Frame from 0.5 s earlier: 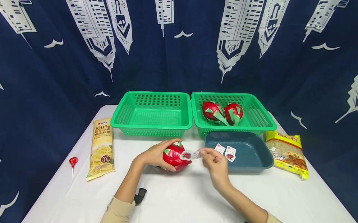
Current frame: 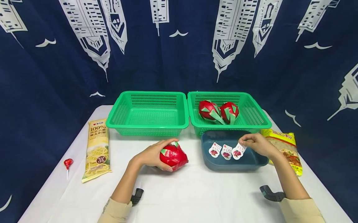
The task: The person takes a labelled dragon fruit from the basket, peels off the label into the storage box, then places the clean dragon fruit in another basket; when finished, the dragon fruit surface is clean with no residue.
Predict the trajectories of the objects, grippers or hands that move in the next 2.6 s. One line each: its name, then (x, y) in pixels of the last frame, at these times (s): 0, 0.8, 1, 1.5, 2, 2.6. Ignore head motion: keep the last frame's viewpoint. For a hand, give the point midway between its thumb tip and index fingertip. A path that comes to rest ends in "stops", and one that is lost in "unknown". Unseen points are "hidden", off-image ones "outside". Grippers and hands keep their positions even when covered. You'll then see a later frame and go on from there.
red dragon fruit: (172, 157) (172, 156) (172, 156) (171, 157) (170, 160) (218, 101)
left hand: (180, 154) (179, 154) (179, 154) (178, 155) (174, 156) (219, 99)
right hand: (243, 142) (236, 149) (237, 147) (235, 150) (258, 116) (260, 120)

